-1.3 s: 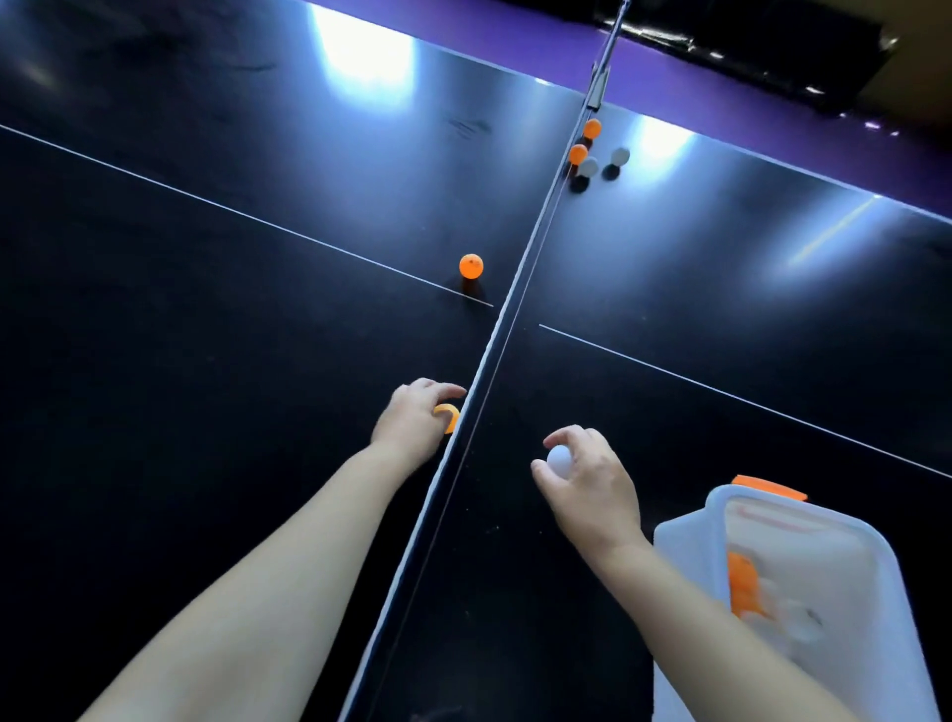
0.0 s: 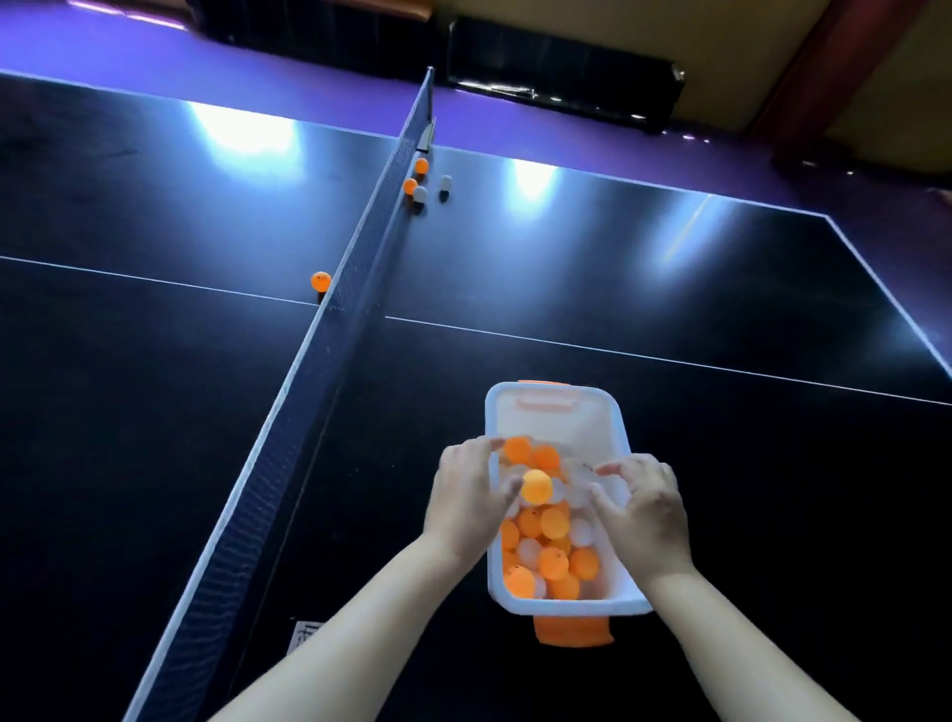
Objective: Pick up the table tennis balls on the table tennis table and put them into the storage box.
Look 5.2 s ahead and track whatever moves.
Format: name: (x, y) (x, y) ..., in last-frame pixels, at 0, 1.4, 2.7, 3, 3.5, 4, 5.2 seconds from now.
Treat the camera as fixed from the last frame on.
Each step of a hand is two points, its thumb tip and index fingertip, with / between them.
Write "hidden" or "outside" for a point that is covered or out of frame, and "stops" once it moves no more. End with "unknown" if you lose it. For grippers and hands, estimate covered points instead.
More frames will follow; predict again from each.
translucent storage box with orange latches: (562, 499) outside outside outside outside outside outside
left hand: (517, 470)/(504, 434) outside outside outside outside outside outside
right hand: (594, 492)/(598, 478) outside outside outside outside outside outside

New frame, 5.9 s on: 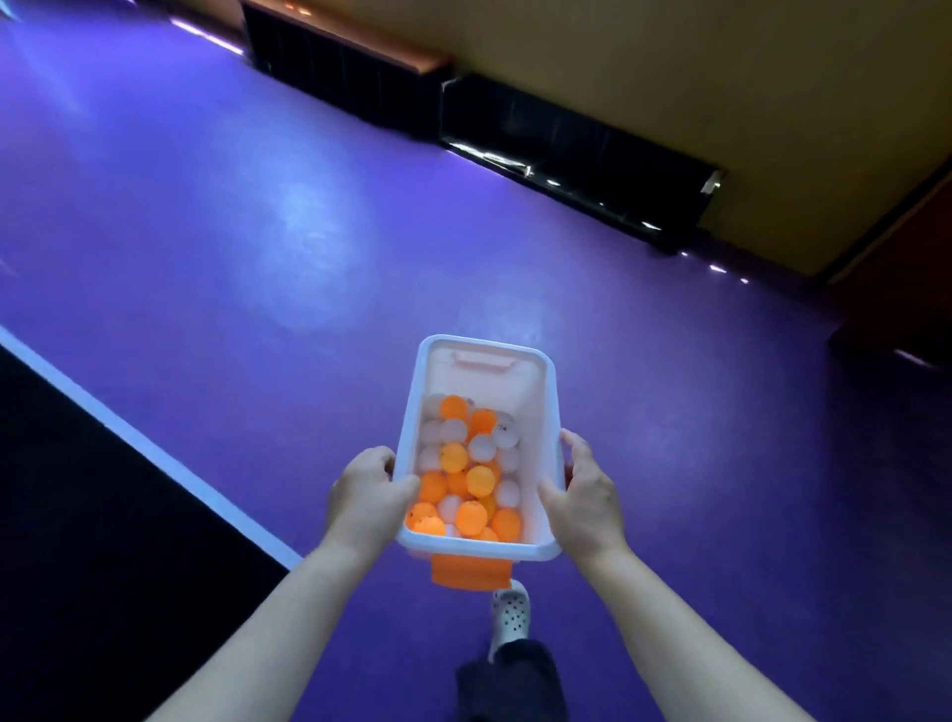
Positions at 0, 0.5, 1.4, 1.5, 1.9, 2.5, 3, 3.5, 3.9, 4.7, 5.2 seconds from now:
translucent storage box with orange latches: (480, 450) (387, 362) (127, 307) (96, 308) outside outside outside outside outside outside outside
left hand: (403, 477)/(389, 485) (358, 337)/(352, 339) (41, 223)/(31, 226) (9, 221)/outside outside outside outside outside outside outside outside
right hand: (545, 473)/(559, 428) (450, 289)/(437, 264) (131, 180)/(105, 159) (99, 175)/(72, 154) outside outside outside outside outside outside outside

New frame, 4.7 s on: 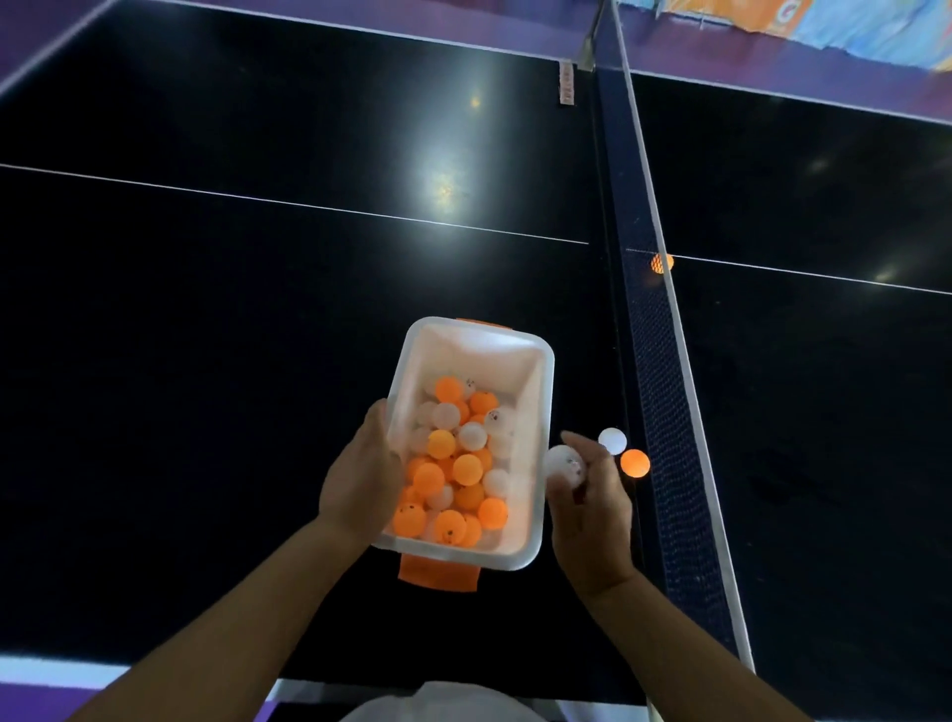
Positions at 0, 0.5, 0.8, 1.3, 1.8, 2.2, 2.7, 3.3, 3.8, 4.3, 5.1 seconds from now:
translucent storage box with orange latches: (464, 442) (452, 448) (448, 447) (444, 464) (447, 471) (447, 471) (447, 471) (447, 471) (496, 455) (501, 472) (368, 621)
orange table tennis ball: (635, 463) (606, 449) (584, 439) (541, 419) hidden hidden hidden hidden hidden hidden hidden
orange table tennis ball: (662, 263) (662, 263) (662, 263) (662, 263) (662, 263) (661, 264) (672, 295) (584, 311) hidden hidden hidden
left hand: (403, 429)/(405, 404) (397, 433)/(403, 409) (397, 430)/(414, 405) (412, 405)/(406, 371) (517, 279)/(516, 248) (603, 227)/(610, 216) (585, 236)/(591, 232) (510, 260)/(522, 254) (408, 390)/(401, 369) (377, 451)/(365, 455) outside
right hand: (550, 468)/(557, 435) (597, 453)/(618, 408) (602, 474)/(595, 437) (523, 391)/(510, 352) (658, 272)/(648, 253) (675, 245)/(670, 235) (663, 278)/(670, 273) (567, 280)/(585, 255) (517, 433)/(550, 391) (518, 518)/(539, 490) outside

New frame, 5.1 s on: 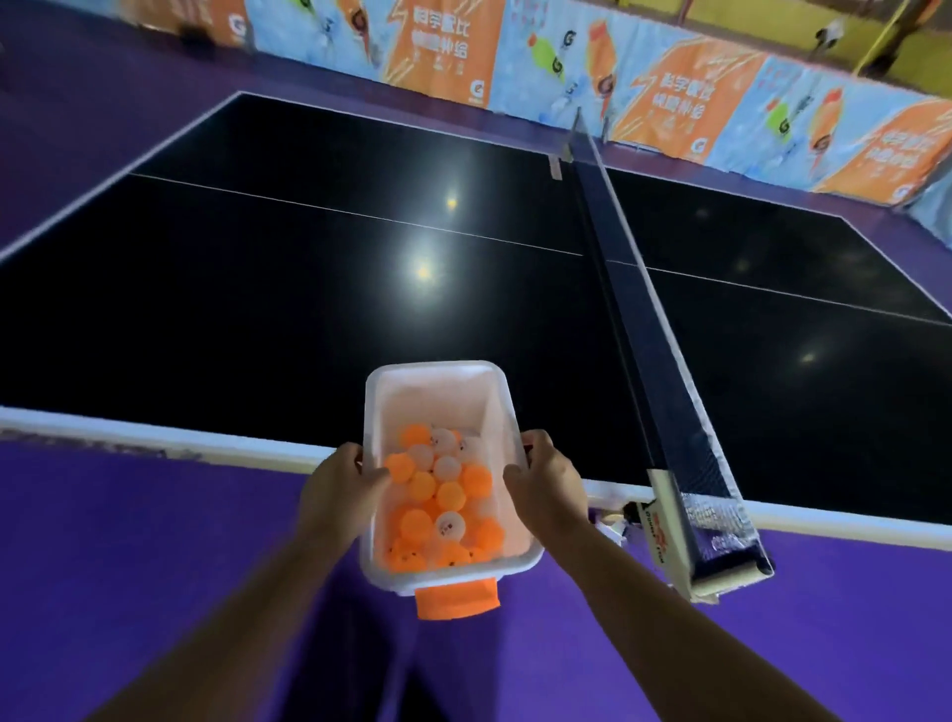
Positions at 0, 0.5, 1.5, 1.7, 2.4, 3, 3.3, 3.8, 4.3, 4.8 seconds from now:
translucent storage box with orange latches: (445, 476) (94, 541) outside outside outside outside outside (113, 124) (202, 104) (294, 109)
left hand: (383, 466)/(371, 467) outside unknown
right hand: (514, 464)/(518, 442) outside outside outside outside outside outside outside outside (250, 9)/(252, 9)

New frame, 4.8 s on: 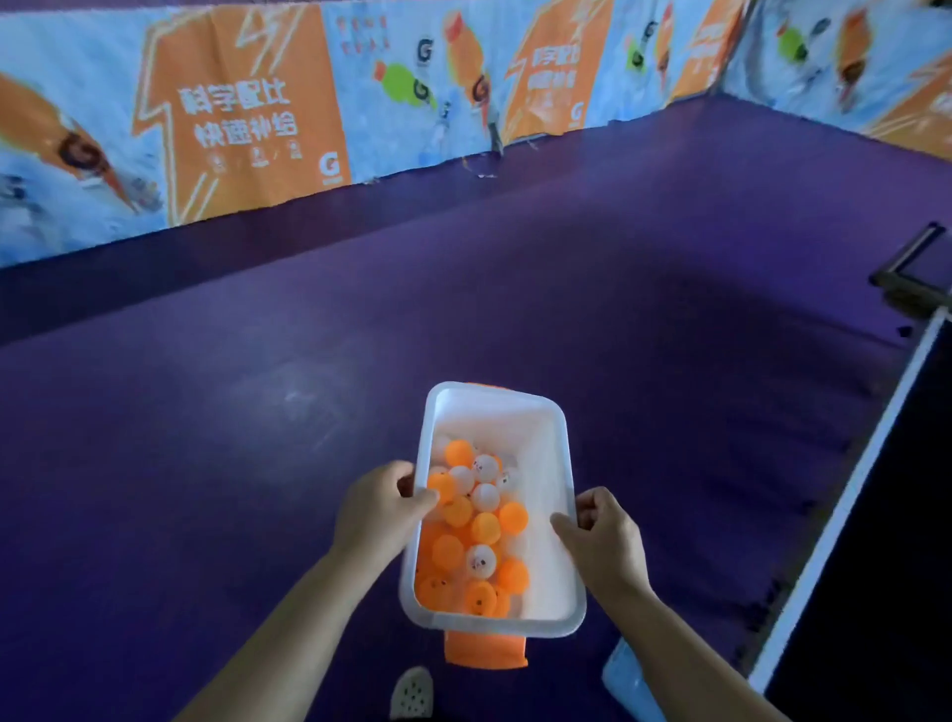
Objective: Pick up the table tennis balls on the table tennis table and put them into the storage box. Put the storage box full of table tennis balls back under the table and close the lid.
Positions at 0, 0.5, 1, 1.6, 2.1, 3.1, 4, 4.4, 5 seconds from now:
translucent storage box with orange latches: (492, 509) (612, 351) (709, 310) (694, 420) (655, 515) (653, 538) (644, 531) (635, 530) (641, 535)
blue lid with orange handle: (631, 682) (631, 682) (631, 682) (631, 682) (631, 682) (648, 691) (657, 558) stops
left hand: (432, 487)/(414, 500) (572, 348)/(566, 337) (686, 306)/(688, 303) (693, 401)/(696, 409) (662, 495)/(662, 502) (655, 523)/(655, 523) (668, 507)/(660, 518) (654, 522)/(651, 521) (661, 522)/(664, 522)
right hand: (555, 514)/(571, 516) (645, 405)/(659, 412) (721, 370)/(732, 379) (683, 459)/(685, 464) (652, 555)/(647, 554) (651, 655)/(647, 664) (665, 547)/(654, 544) (657, 533)/(648, 534) (666, 557)/(683, 570)

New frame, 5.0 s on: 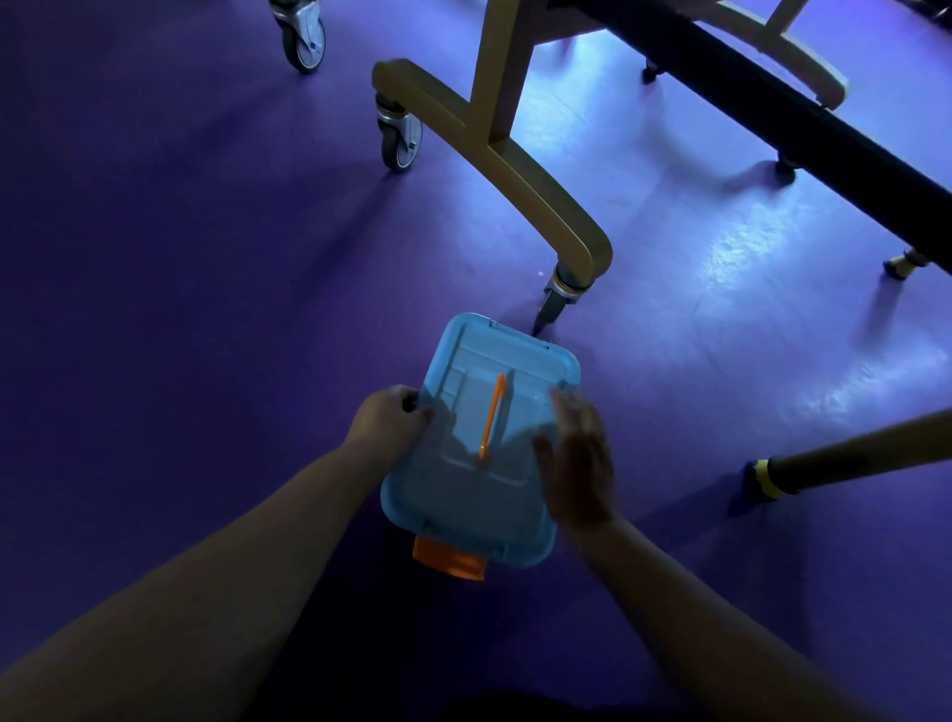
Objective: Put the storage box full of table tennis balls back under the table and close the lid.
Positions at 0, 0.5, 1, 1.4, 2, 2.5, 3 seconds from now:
translucent storage box with orange latches: (469, 476) (468, 473) (491, 480) (500, 484) (501, 482) (520, 476) (634, 437)
blue lid with orange handle: (483, 439) (480, 435) (501, 460) (504, 465) (500, 464) (518, 455) (640, 417)
left hand: (428, 402)/(419, 393) (408, 462)/(397, 426) (395, 441)/(414, 416) (438, 477)/(428, 477) (422, 472)/(399, 489) (444, 471)/(424, 482) (586, 437)/(561, 449)
right hand: (530, 426)/(550, 394) (469, 454)/(495, 416) (484, 472)/(501, 438) (587, 415)/(624, 397) (594, 408)/(587, 410) (588, 450)/(604, 468) (654, 461)/(667, 467)

